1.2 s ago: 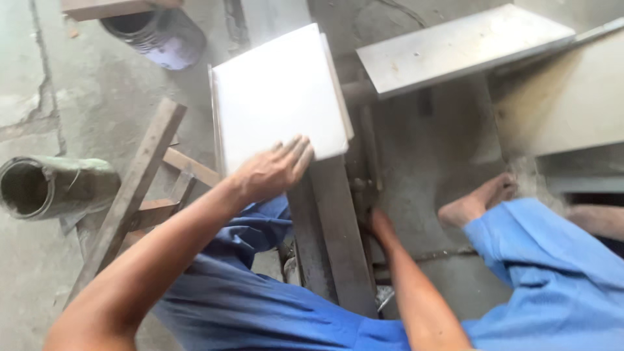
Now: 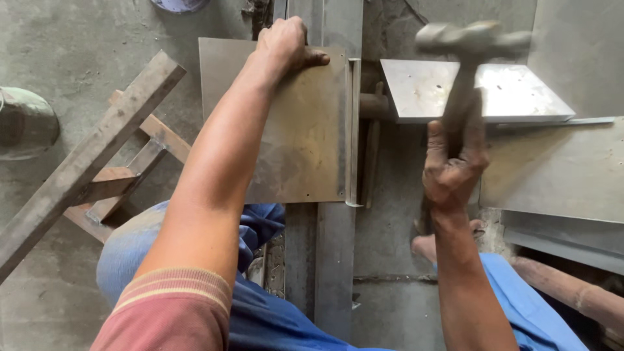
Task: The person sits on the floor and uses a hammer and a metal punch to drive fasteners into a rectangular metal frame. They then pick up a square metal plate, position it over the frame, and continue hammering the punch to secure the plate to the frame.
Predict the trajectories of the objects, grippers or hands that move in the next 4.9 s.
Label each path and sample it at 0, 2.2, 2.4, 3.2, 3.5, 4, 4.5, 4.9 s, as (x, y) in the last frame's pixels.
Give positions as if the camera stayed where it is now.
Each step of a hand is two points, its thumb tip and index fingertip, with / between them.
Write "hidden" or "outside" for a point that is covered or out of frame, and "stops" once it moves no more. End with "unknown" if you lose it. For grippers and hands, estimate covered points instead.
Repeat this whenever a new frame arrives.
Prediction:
square metal plate with folded edges: (278, 122) hidden hidden (291, 129) (287, 123) (273, 116) (269, 113) (272, 119)
ball-peen hammer: (456, 112) (421, 181) (425, 202) (350, 241) stops
long rectangular metal panel with holes: (473, 92) (473, 92) (473, 92) (473, 92) (438, 119) (462, 117) (429, 119) (428, 132)
right hand: (434, 126)/(465, 97) (414, 189)/(411, 158) (409, 201)/(432, 180) (412, 146)/(412, 157) (419, 129)/(412, 136) (419, 162)/(414, 153) (401, 163)/(401, 155) (404, 168)/(402, 161)

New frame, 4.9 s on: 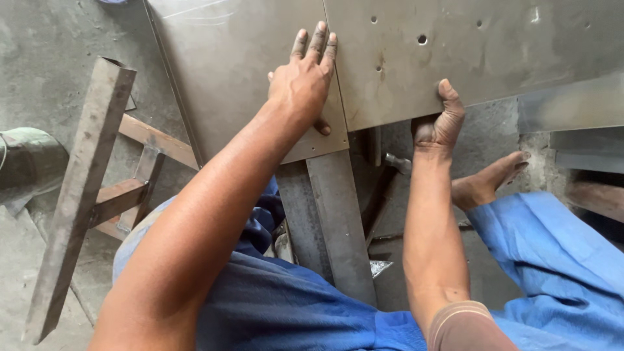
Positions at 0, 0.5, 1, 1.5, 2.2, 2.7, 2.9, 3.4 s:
square metal plate with folded edges: (249, 73) (249, 72) (248, 62) (244, 66) (239, 39) (470, 69) (491, 99) (399, 145)
long rectangular metal panel with holes: (473, 41) (472, 47) (481, 28) (476, 26) outside (591, 340) (591, 340) hidden
left hand: (316, 135)/(332, 33) (315, 136)/(329, 32) (315, 129)/(331, 25) (314, 130)/(327, 24) (149, 61)/(158, 80) (291, 43)/(291, 49) (353, 61)/(349, 69) outside
right hand: (446, 84)/(442, 73) (446, 83)/(442, 72) (446, 78)/(443, 66) (443, 74)/(438, 64) (562, 26)/(559, 7) outside/(548, 118) outside/(570, 112) (389, 180)/(393, 159)

